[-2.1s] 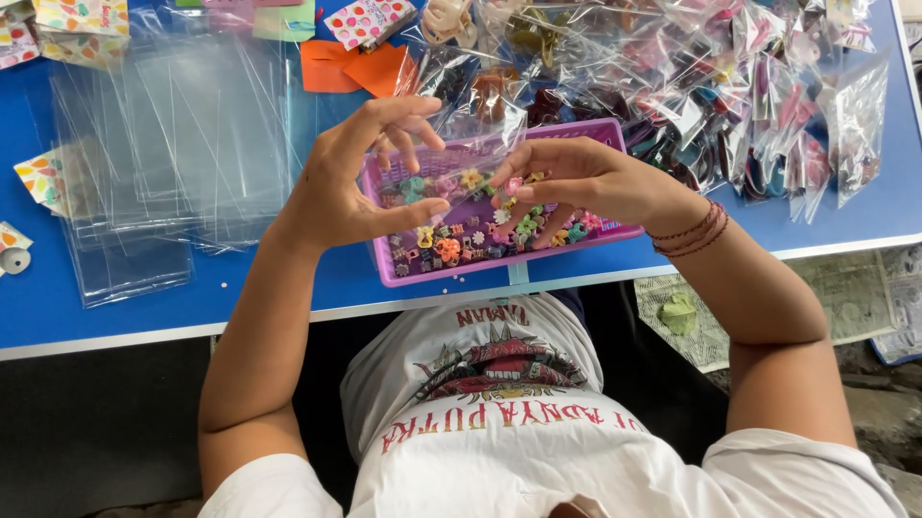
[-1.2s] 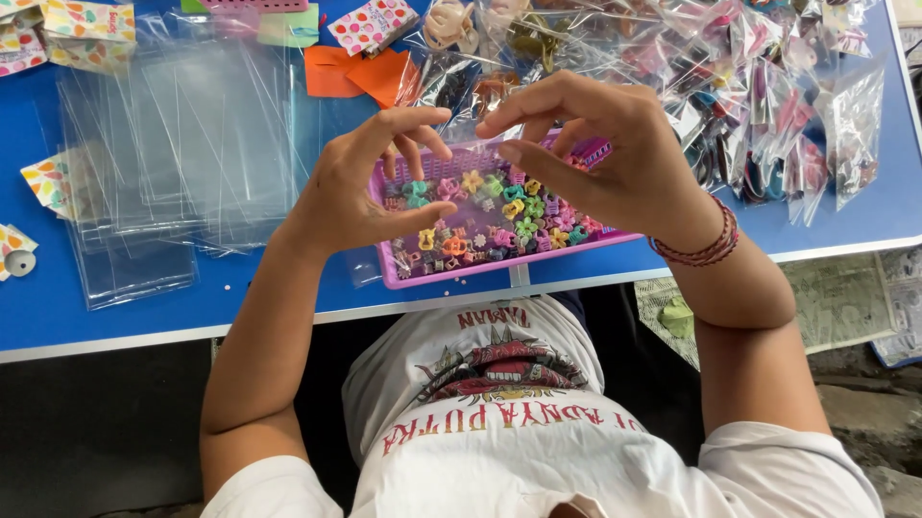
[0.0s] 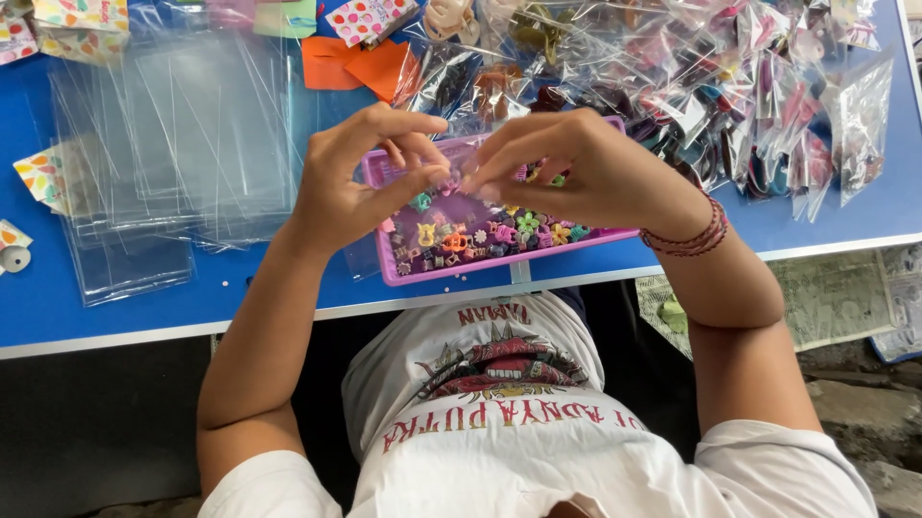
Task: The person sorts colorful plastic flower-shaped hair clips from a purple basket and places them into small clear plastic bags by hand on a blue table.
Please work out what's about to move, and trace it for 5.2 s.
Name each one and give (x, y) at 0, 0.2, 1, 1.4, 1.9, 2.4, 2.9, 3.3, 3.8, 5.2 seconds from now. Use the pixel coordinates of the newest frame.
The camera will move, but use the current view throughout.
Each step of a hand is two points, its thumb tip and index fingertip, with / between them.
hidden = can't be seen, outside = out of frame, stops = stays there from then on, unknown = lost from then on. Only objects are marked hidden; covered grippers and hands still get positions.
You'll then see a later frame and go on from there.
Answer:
clear plastic bag: (401, 223) (415, 218) (495, 161) (485, 144) (441, 197) (442, 203) (444, 199) (454, 195) stops
peach flower hair clip: hidden hidden hidden hidden hidden hidden hidden (543, 199) (525, 204) (420, 235)
left hand: (446, 175)/(439, 133) (466, 189)/(465, 153) (480, 206)/(466, 117) (440, 170)/(426, 112) (444, 219)/(414, 140) (449, 233)/(404, 144) (449, 229)/(401, 139) (451, 230)/(405, 140) (448, 239)/(417, 149) (444, 238)/(412, 147)
right hand: (489, 197)/(464, 189) (491, 200)/(449, 199) (524, 209)/(496, 118) (531, 187)/(537, 136) (488, 227)/(464, 237) (462, 238)/(456, 232) (467, 231)/(462, 233) (536, 214)/(541, 204) (525, 217)/(543, 210) (491, 214)/(484, 210)

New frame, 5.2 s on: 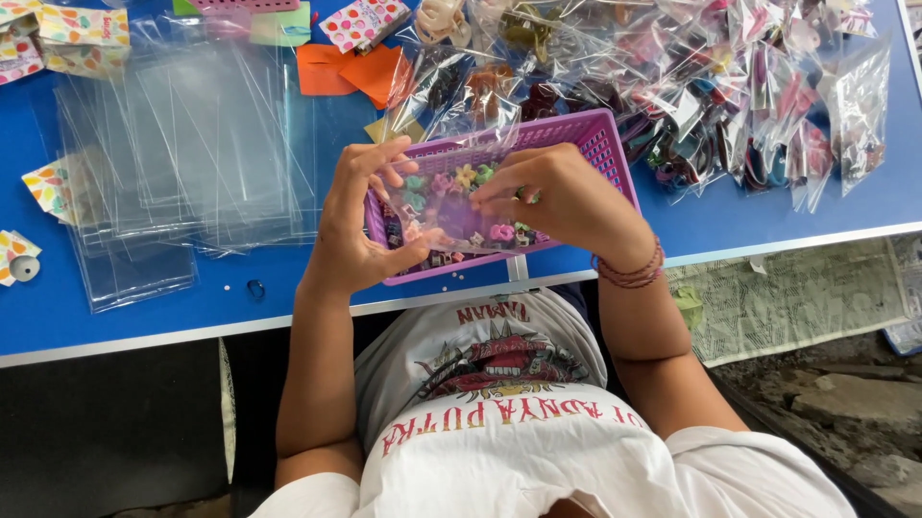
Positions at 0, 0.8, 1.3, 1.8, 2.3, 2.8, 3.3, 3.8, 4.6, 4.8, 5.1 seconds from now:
blue and pink flower hair clip: hidden (494, 190) (476, 197) (421, 234) (420, 233) (421, 234) (422, 234) (423, 234) hidden hidden hidden
teal flower hair clip: hidden hidden hidden hidden hidden (517, 224) (485, 208) (488, 198) (417, 214) stops
right hand: (485, 211)/(479, 207) (501, 194)/(505, 189) (490, 210)/(495, 203) (500, 197)/(486, 197) (482, 203)/(475, 206) (523, 231)/(526, 239) (506, 208)/(507, 229) (512, 196)/(507, 218) (461, 223)/(447, 211) (471, 219)/(436, 187) (473, 214)/(438, 178)

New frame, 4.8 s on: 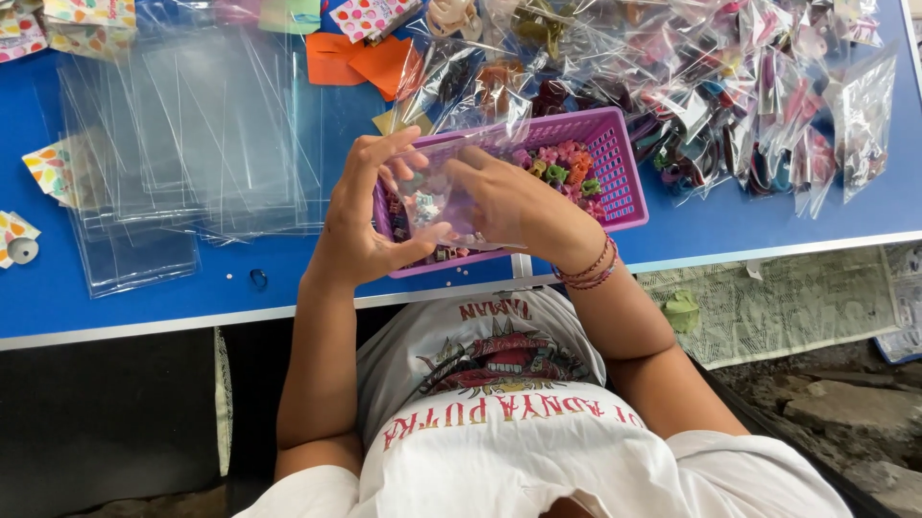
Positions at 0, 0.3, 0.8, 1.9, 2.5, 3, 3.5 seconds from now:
left hand: (451, 223)/(414, 133) (450, 223)/(415, 134) (450, 225)/(415, 135) (449, 227)/(414, 137) (455, 237)/(420, 146) (453, 233)/(421, 146) (479, 226)/(435, 127)
right hand: (477, 214)/(443, 181) (479, 210)/(445, 172) (489, 189)/(470, 188) (477, 199)/(470, 198) (549, 218)/(564, 214) (517, 187)/(528, 177) (473, 215)/(483, 166)

